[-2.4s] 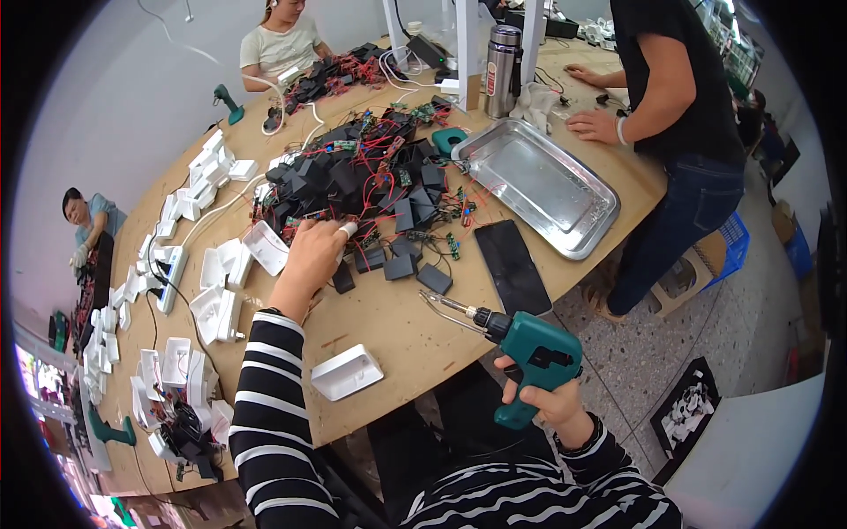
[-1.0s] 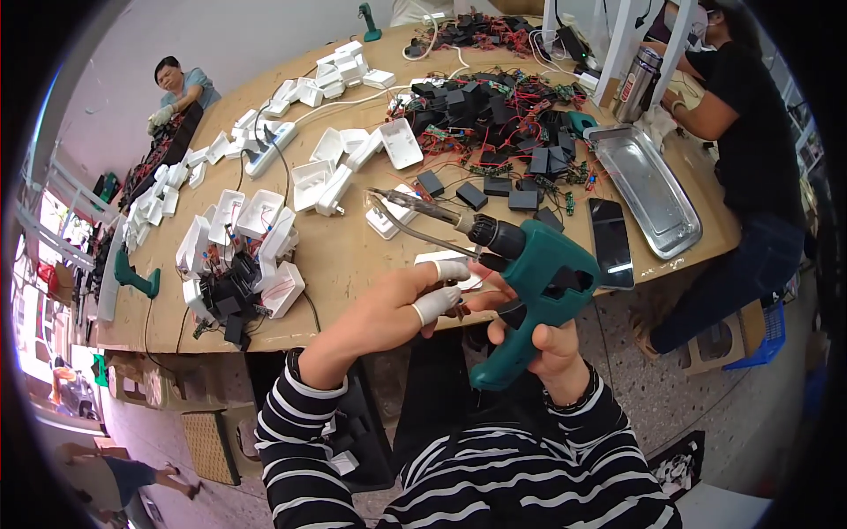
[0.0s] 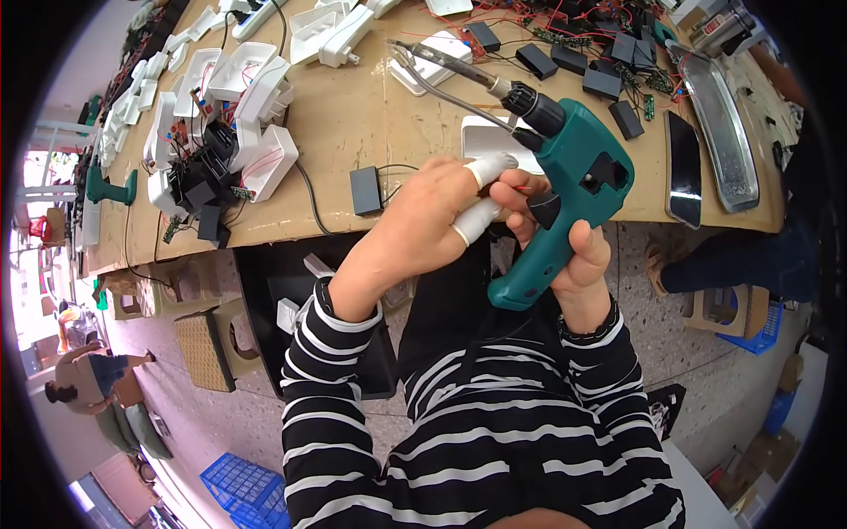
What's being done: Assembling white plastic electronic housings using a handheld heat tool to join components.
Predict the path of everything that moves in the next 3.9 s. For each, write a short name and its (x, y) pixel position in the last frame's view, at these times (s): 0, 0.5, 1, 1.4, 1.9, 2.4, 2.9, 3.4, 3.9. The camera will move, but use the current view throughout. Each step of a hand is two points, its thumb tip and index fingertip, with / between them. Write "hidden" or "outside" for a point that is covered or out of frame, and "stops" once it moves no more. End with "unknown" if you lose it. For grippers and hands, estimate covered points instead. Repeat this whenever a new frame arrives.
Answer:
teal soldering gun: (577, 172) (635, 178) (612, 168) (637, 192) (665, 224) (640, 298) (628, 279) (625, 260) (624, 256)
white plastic housing shell: (500, 140) (500, 140) (504, 141) (503, 140) (503, 140) (516, 138) stops
black module with circuit board and red wires: (367, 190) (368, 190) (372, 189) (382, 196) (383, 198) stops
left hand: (488, 210)/(500, 182) (487, 191)/(495, 177) (496, 196)/(509, 181) (514, 202)/(518, 185) (512, 184)/(511, 177) (509, 161)/(505, 158) stops
right hand: (587, 223)/(529, 157) (645, 222)/(604, 153) (618, 192)/(581, 140) unknown

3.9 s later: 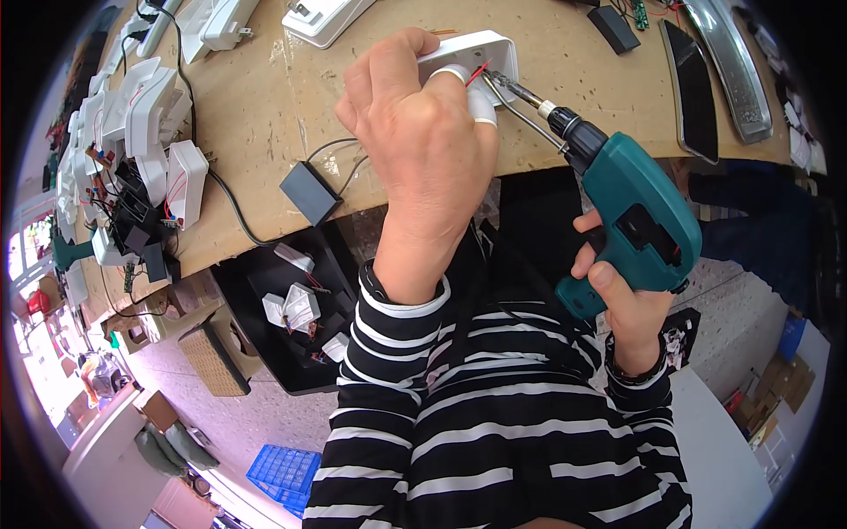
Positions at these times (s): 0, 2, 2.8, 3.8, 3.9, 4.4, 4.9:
teal soldering gun: (635, 216) (638, 218) (696, 248) (614, 90) (612, 89) (602, 91) (643, 100)
white plastic housing shell: (466, 69) hidden (463, 69) (447, 72) stops
right hand: (593, 264)/(614, 190) (593, 273)/(619, 194) (650, 304)/(671, 207) (621, 147)/(559, 78) (621, 145)/(557, 81) (616, 142)/(548, 81) (645, 160)/(576, 86)

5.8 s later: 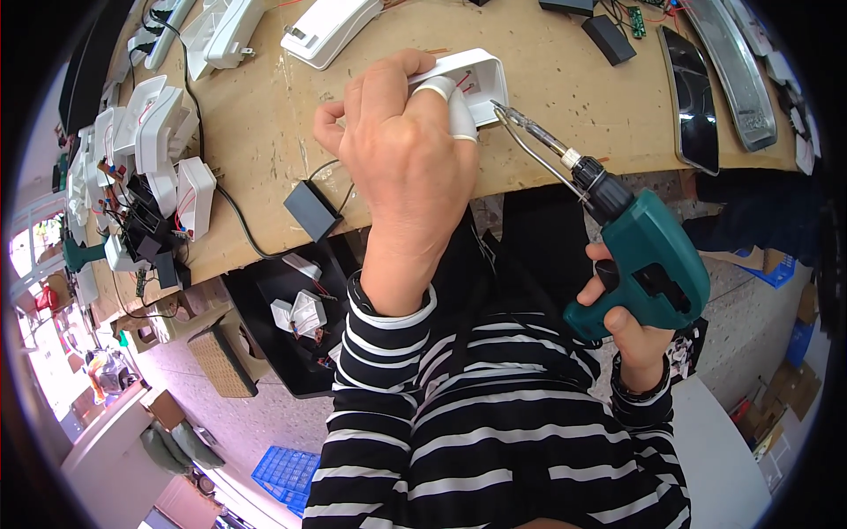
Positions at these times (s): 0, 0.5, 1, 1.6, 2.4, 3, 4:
teal soldering gun: (651, 262) (643, 241) (638, 219) (631, 217) (632, 221) stops
right hand: (608, 313)/(625, 227) (599, 292)/(623, 204) (590, 270)/(613, 202) (584, 266)/(607, 201) (583, 274)/(602, 213) (588, 278)/(610, 215) (584, 275)/(610, 209)

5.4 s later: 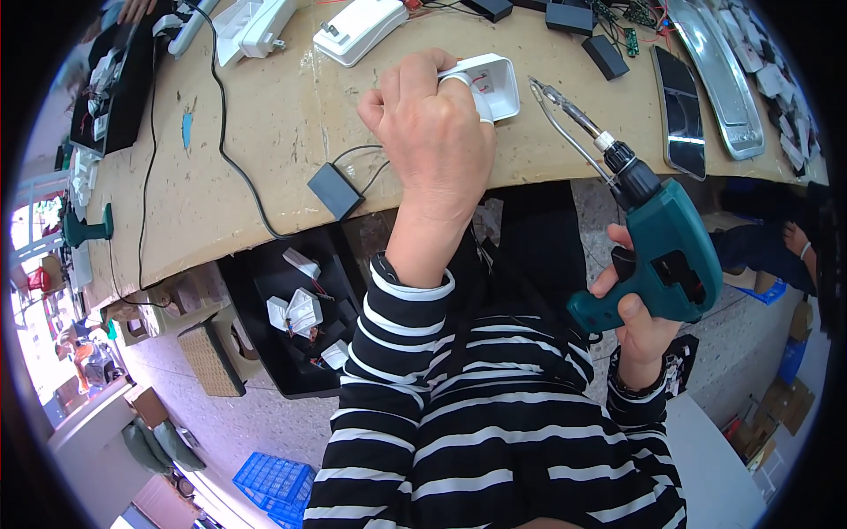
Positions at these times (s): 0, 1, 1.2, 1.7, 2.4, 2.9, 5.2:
teal soldering gun: (668, 251) (674, 254) (675, 255) (678, 256) (663, 261) (640, 238) hidden
white plastic housing shell: (472, 89) (473, 86) (460, 82) (274, 129) (440, 120) (433, 125) (439, 119)
black module with circuit board and red wires: (335, 190) (337, 189) (326, 194) (323, 193) (317, 192) (309, 196) (326, 198)
left hand: (457, 106)/(459, 101) (452, 102)/(450, 87) (434, 97)/(436, 82) (276, 144)/(258, 129) (426, 136)/(423, 130) (419, 139)/(417, 122) (430, 135)/(419, 130)
right hand: (626, 297)/(654, 212) (636, 299)/(658, 217) (638, 301)/(659, 218) (636, 303)/(662, 214) (630, 311)/(643, 229) (646, 280)/(613, 226) unknown

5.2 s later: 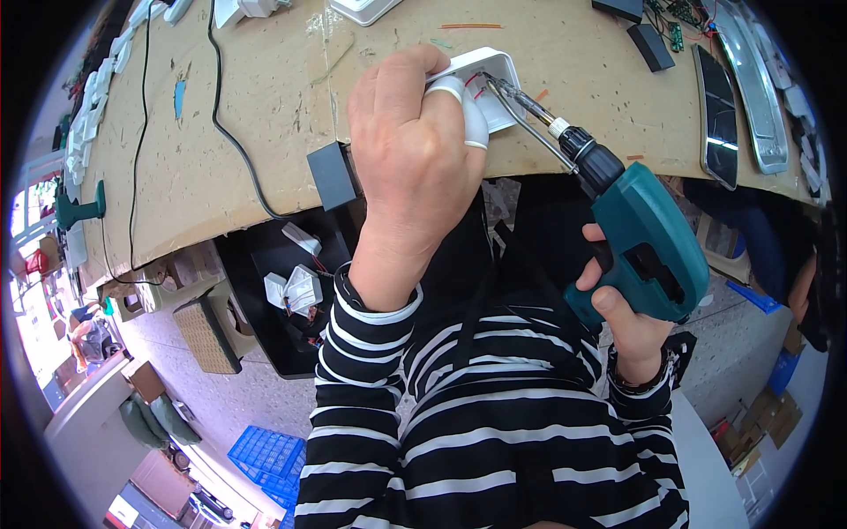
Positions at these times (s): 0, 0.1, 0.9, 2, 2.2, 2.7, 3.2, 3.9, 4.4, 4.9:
teal soldering gun: hidden (644, 241) (643, 236) (641, 242) (642, 244) (640, 238) (622, 261) (636, 237) stops
white plastic housing shell: (471, 90) (471, 90) (474, 90) (472, 91) (472, 91) (471, 90) (454, 104) (458, 94) (450, 97) (446, 93)

